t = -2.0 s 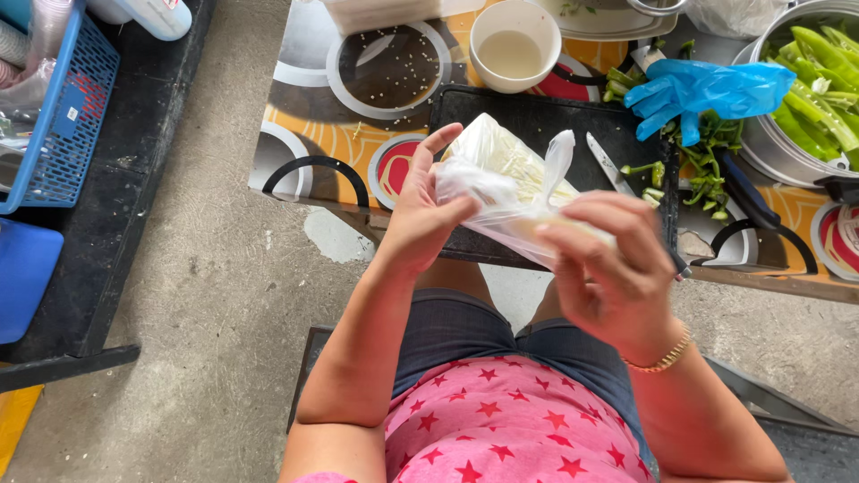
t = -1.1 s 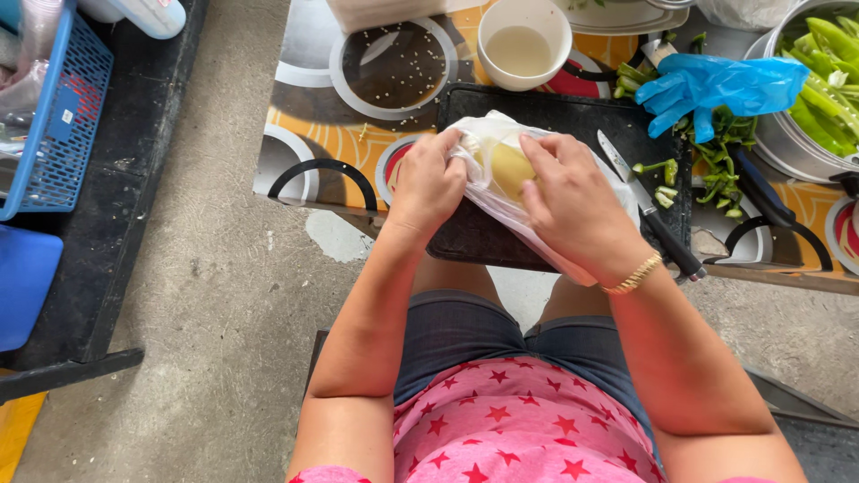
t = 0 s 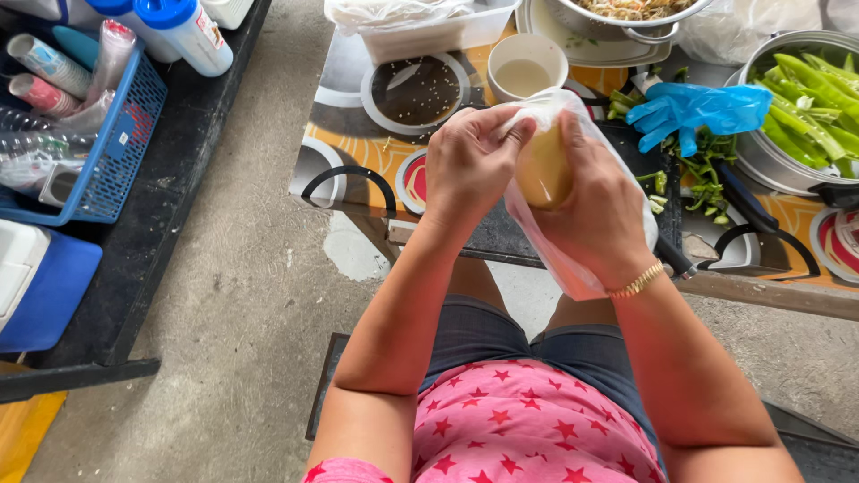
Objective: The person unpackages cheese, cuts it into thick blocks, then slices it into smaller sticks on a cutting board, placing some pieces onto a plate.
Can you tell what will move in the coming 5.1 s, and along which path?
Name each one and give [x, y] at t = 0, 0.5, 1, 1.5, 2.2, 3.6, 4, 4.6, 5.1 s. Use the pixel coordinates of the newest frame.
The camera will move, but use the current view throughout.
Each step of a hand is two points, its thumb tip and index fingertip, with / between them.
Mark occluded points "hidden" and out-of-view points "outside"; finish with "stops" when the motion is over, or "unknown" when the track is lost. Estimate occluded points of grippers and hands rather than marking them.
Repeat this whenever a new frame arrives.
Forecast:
yellow cheese block: [544, 168] [619, 205] [568, 299] [507, 318] [531, 316] [565, 175] [560, 173] [573, 178] [574, 174]
thin white plastic bag: [564, 188] [618, 209] [568, 263] [468, 301] [464, 327] [509, 203] [502, 203] [516, 199] [517, 199]
black-handled knife: [667, 251] [667, 251] [667, 251] [667, 251] [667, 251] [667, 251] [659, 204] [693, 169] [694, 136]
left hand: [528, 126]/[517, 112] [580, 122]/[596, 107] [545, 263]/[570, 228] [455, 274]/[461, 261] [459, 367]/[462, 330] [510, 224]/[532, 143] [515, 232]/[530, 144] [523, 230]/[552, 137] [535, 217]/[550, 140]
right hand: [514, 199]/[570, 111] [572, 232]/[677, 143] [520, 328]/[623, 237] [486, 371]/[555, 270] [497, 380]/[541, 265] [575, 237]/[583, 203] [648, 246]/[673, 220] [677, 228]/[687, 204] [653, 205]/[665, 175]

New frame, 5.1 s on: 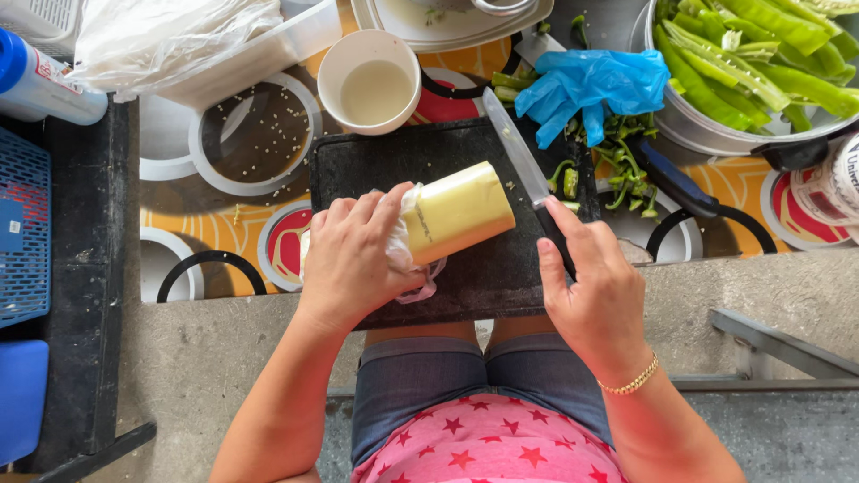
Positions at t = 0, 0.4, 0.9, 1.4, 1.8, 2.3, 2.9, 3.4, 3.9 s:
yellow cheese block: [447, 217] [478, 217] [478, 217] [478, 217] [478, 217] [478, 217] [433, 232] stops
thin white plastic bag: [401, 248] [411, 274] [411, 274] [411, 274] [411, 274] [411, 274] [383, 250] [384, 237] [384, 239]
black-handled knife: [537, 199] [641, 148] [675, 116] [635, 111] [676, 168] [707, 307] [441, 276] [437, 281] [432, 283]
blue plastic glove: [592, 86] [592, 86] [603, 94] [609, 81] [630, 84] [597, 88] stops
left hand: [418, 276]/[406, 184] [463, 276]/[458, 129] [586, 77]/[577, 70] [615, 70]/[563, 30] [638, 56]/[579, 21] [580, 106]/[556, 70] [403, 285]/[401, 215] stops
right hand: [543, 243]/[549, 204] [662, 185]/[653, 154] [658, 167]/[687, 124] [619, 171]/[637, 122] [658, 230]/[679, 181] [707, 362]/[722, 310] [459, 340]/[456, 284] [452, 345]/[449, 291] [448, 347]/[446, 292]

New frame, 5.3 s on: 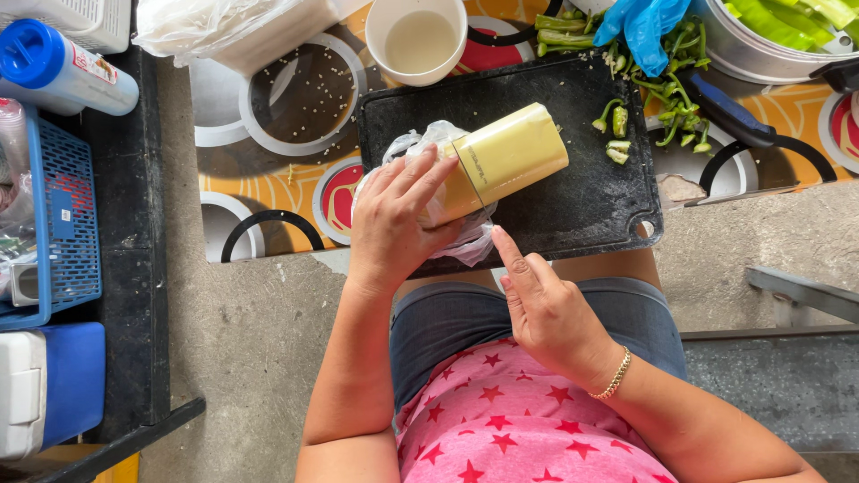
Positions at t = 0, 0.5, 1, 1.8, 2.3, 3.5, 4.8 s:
thin white plastic bag: [432, 181] [428, 186] [424, 173] [425, 168] [423, 168] [414, 161] [414, 161]
black-handled knife: [487, 215] [488, 214] [485, 211] [484, 210] [483, 209] [483, 215] [499, 243]
left hand: [456, 221]/[453, 155] [455, 230]/[441, 152] [453, 232]/[436, 160] [449, 237]/[456, 168] [454, 236]/[456, 167] [451, 221]/[479, 179] [462, 220]/[484, 206]
right hand: [503, 281]/[498, 227] [505, 283]/[500, 224] [501, 280]/[498, 225] [497, 279]/[496, 223] [495, 280]/[495, 223] [499, 278]/[499, 220] [708, 125]/[705, 102]

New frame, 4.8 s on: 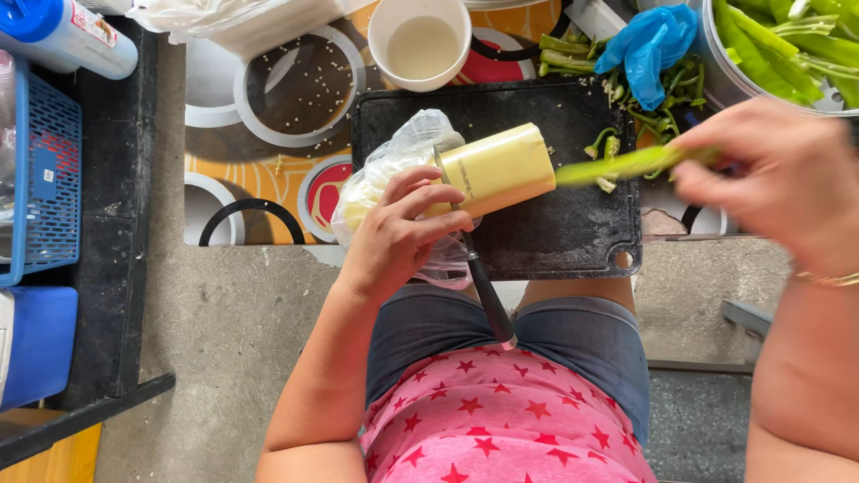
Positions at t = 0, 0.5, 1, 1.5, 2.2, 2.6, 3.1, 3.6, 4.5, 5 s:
yellow cheese block: [483, 174] [481, 174] [481, 173] [483, 177] [467, 184] [474, 184] stops
thin white plastic bag: [389, 174] [389, 174] [389, 174] [389, 174] [410, 194] [410, 173] [410, 170] [413, 163] stops
black-handled knife: [475, 262] [475, 262] [475, 262] [475, 262] [487, 237] [484, 243] [477, 245] stops
long green chili pepper: [634, 164] [527, 211] [525, 207] [782, 52] hidden hidden hidden hidden hidden hidden
left hand: [443, 231]/[464, 221] [442, 231]/[463, 216] [444, 229]/[462, 214] [445, 230]/[463, 218] [442, 236]/[411, 151] [446, 246]/[411, 167] stops
right hand: [692, 166]/[692, 144] [548, 214]/[543, 191] [544, 215]/[549, 168] [793, 115]/[806, 93] [496, 274]/[502, 233] [496, 281]/[501, 244] [485, 283]/[489, 242] stops

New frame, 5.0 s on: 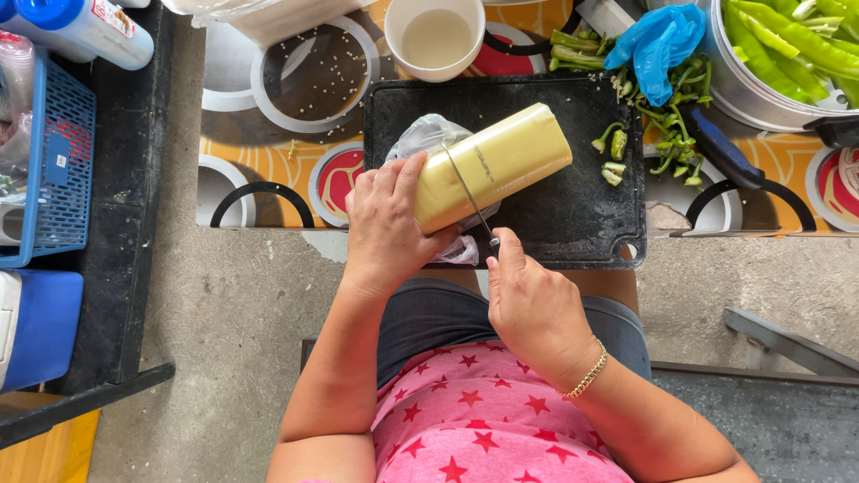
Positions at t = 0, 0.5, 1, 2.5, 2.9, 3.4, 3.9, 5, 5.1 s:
black-handled knife: [485, 225] [483, 225] [486, 223] [477, 206] [476, 208] [482, 219] stops
left hand: [456, 235]/[424, 153] [474, 226]/[426, 146] [465, 227]/[426, 155] stops
right hand: [490, 262]/[500, 230] [491, 262]/[500, 232] [493, 263]/[509, 247] [478, 237]/[504, 239] [475, 232]/[501, 234] [482, 249]/[507, 252] [479, 246]/[504, 248] [492, 254]/[511, 255] [485, 254]/[508, 251]

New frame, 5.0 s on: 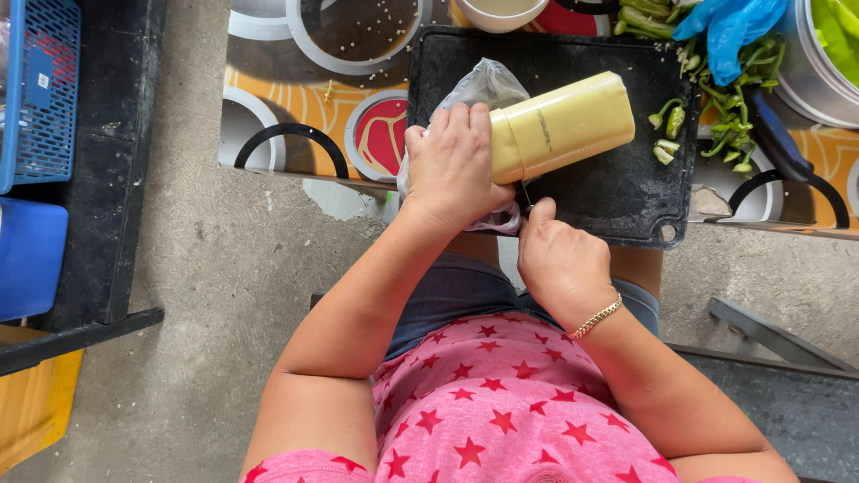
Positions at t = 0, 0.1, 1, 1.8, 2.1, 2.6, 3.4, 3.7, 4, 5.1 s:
yellow cheese block: [548, 130] [545, 125] [532, 128] [547, 111] [546, 112] [546, 112] [540, 113] [539, 113] [538, 112] [559, 90]
thin white plastic bag: [472, 94] [476, 90] [405, 142] [357, 114] [357, 114] [357, 114] [357, 114] [357, 114] [357, 114] [308, 98]
black-handled knife: [526, 196] [526, 191] [534, 187] [528, 172] [531, 179] [528, 170] [553, 203] [538, 192] [530, 178] [524, 174]
left hand: [503, 193]/[481, 117] [503, 194]/[481, 106] [360, 76]/[322, 15] [504, 180]/[483, 91] [504, 170]/[479, 93] [498, 173]/[477, 100] [496, 182]/[478, 103] [500, 181]/[479, 103] [499, 179]/[476, 103] [462, 145]/[428, 69]
right hand: [528, 222]/[547, 226] [524, 222]/[546, 221] [529, 209]/[552, 216] [521, 184]/[544, 196] [525, 197]/[551, 206] [522, 187]/[545, 195] [553, 237]/[580, 247] [535, 221]/[560, 230] [527, 204]/[548, 211] [522, 204]/[544, 210]

